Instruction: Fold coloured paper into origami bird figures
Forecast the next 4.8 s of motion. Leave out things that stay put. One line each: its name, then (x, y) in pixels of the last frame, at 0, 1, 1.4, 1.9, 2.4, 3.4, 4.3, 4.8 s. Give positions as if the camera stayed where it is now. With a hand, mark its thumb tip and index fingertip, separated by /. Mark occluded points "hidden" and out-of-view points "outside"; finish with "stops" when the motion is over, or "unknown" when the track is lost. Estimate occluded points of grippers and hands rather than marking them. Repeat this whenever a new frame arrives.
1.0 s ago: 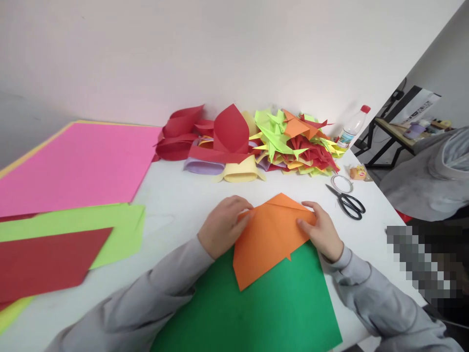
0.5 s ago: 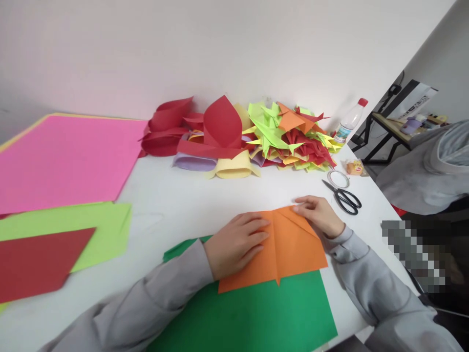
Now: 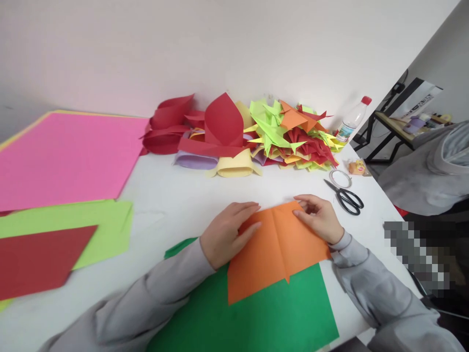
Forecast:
orange folded paper: (276, 247) (290, 261) (288, 267) (288, 267) (288, 272) (293, 254) (300, 230) (297, 229)
left hand: (259, 222)/(262, 210) (269, 230)/(263, 231) (271, 231)/(263, 227) (272, 233)/(262, 237) (270, 233)/(261, 243) (266, 221)/(249, 237) (286, 251)/(266, 263) (282, 244)/(261, 257)
right hand: (295, 213)/(292, 201) (291, 221)/(283, 214) (285, 230)/(283, 229) (286, 225)/(286, 229) (285, 227)/(286, 231) (293, 211)/(299, 218) (305, 193)/(305, 199) (305, 192)/(304, 197)

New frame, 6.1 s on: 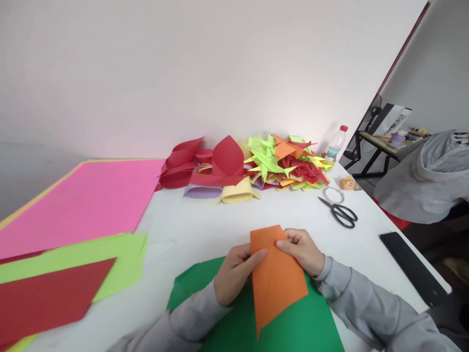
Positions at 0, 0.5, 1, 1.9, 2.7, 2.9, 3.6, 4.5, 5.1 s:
orange folded paper: (276, 275) (281, 284) (274, 285) (276, 232) (284, 280) (288, 276) (273, 281) (275, 281) (278, 278)
left hand: (270, 250)/(271, 262) (259, 243)/(269, 232) (260, 234)/(244, 250) (243, 230)/(245, 232) (265, 258)/(268, 247) (279, 296)/(282, 275) (247, 265)/(259, 267) (268, 265)/(275, 249) (266, 266)/(275, 252)
right hand: (277, 243)/(277, 248) (276, 245)/(267, 251) (279, 244)/(274, 241) (307, 236)/(300, 238) (283, 260)/(278, 258) (284, 240)/(280, 223) (288, 233)/(290, 234) (286, 251)/(274, 245) (291, 242)/(287, 241)

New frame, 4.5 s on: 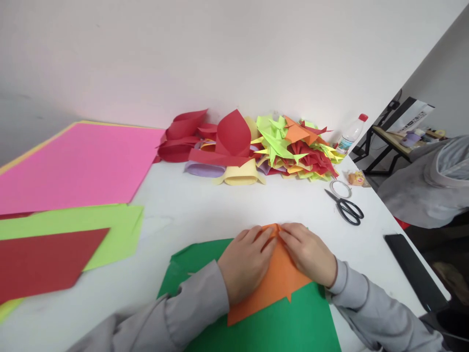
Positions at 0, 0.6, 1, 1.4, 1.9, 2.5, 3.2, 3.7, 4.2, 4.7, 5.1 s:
left hand: (268, 253)/(276, 238) (266, 254)/(276, 241) (271, 251)/(272, 234) (270, 250)/(273, 233) (268, 252)/(275, 238) (269, 251)/(271, 232) (269, 251)/(276, 235) (267, 253)/(276, 240) (266, 258)/(277, 250) (267, 259)/(276, 236) (264, 261)/(278, 244)
right hand: (289, 242)/(277, 234) (293, 233)/(289, 231) (287, 251)/(279, 241) (288, 252)/(280, 240) (287, 253)/(278, 241) stops

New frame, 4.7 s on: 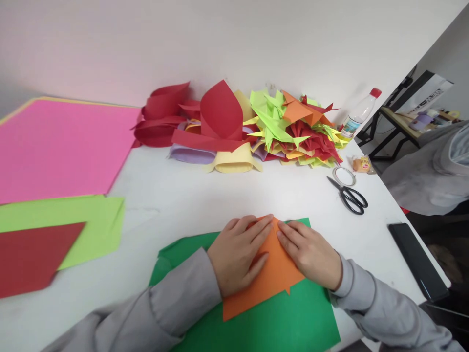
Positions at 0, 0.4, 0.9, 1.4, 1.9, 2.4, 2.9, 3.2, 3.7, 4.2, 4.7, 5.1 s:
orange folded paper: (274, 265) (274, 265) (275, 264) (275, 265) (275, 265) (273, 264) (275, 264) (275, 264) (267, 236) (266, 229) (265, 231) (267, 233)
left hand: (265, 251)/(274, 227) (262, 254)/(277, 236) (262, 256)/(275, 236) (259, 259)/(277, 242) (261, 260)/(278, 242) (263, 260)/(278, 242) (263, 258)/(277, 240) (263, 256)/(277, 239) (258, 227)/(272, 217) (255, 216)/(269, 212) stops
right hand: (285, 247)/(276, 234) (284, 247)/(276, 233) (286, 245)/(276, 233) (288, 244)/(276, 233) (293, 235)/(282, 226) (280, 255)/(278, 223) (309, 257)/(304, 237) (321, 268)/(316, 246) (276, 245)/(274, 213) (304, 238)/(301, 220) (269, 229)/(269, 215) (307, 225)/(302, 221)

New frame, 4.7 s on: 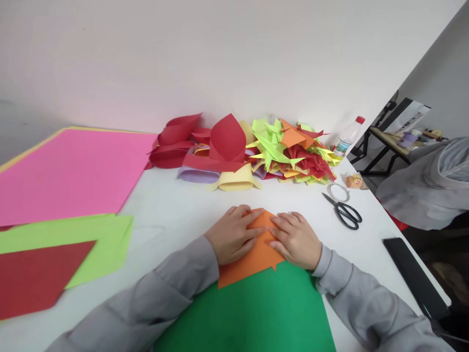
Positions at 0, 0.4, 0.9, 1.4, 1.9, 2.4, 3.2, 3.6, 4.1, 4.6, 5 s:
left hand: (255, 236)/(267, 231) (256, 234)/(270, 231) (251, 235)/(265, 233) (249, 222)/(240, 214) (252, 232)/(266, 222) (247, 241)/(272, 229) (250, 242)/(271, 233) (252, 240)/(267, 234) (248, 244)/(270, 232) (249, 244)/(269, 234) (253, 243)/(268, 231)
right hand: (267, 245)/(268, 232) (304, 241)/(299, 237) (273, 237)/(267, 221) (270, 238)/(262, 223) (269, 239)/(261, 224) (270, 238)/(264, 221) (270, 238)/(265, 223) (269, 239)/(264, 221) (270, 238)/(263, 224) (268, 239)/(263, 217) (273, 230)/(263, 219)

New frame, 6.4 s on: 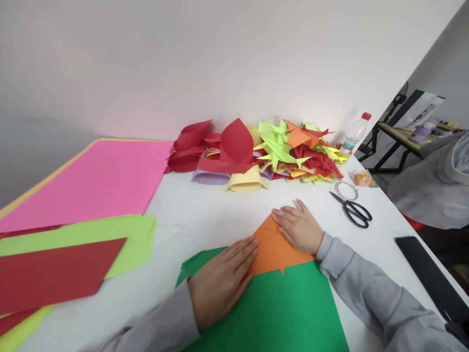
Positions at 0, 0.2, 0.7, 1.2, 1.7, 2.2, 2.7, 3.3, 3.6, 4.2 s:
left hand: (249, 273)/(262, 252) (238, 284)/(253, 262) (246, 244)/(258, 243) (225, 264)/(245, 260) (265, 227)/(275, 221) (265, 227)/(274, 223) (270, 229)/(275, 225) (268, 237)/(277, 231) (265, 238)/(274, 232) (224, 282)/(241, 273)

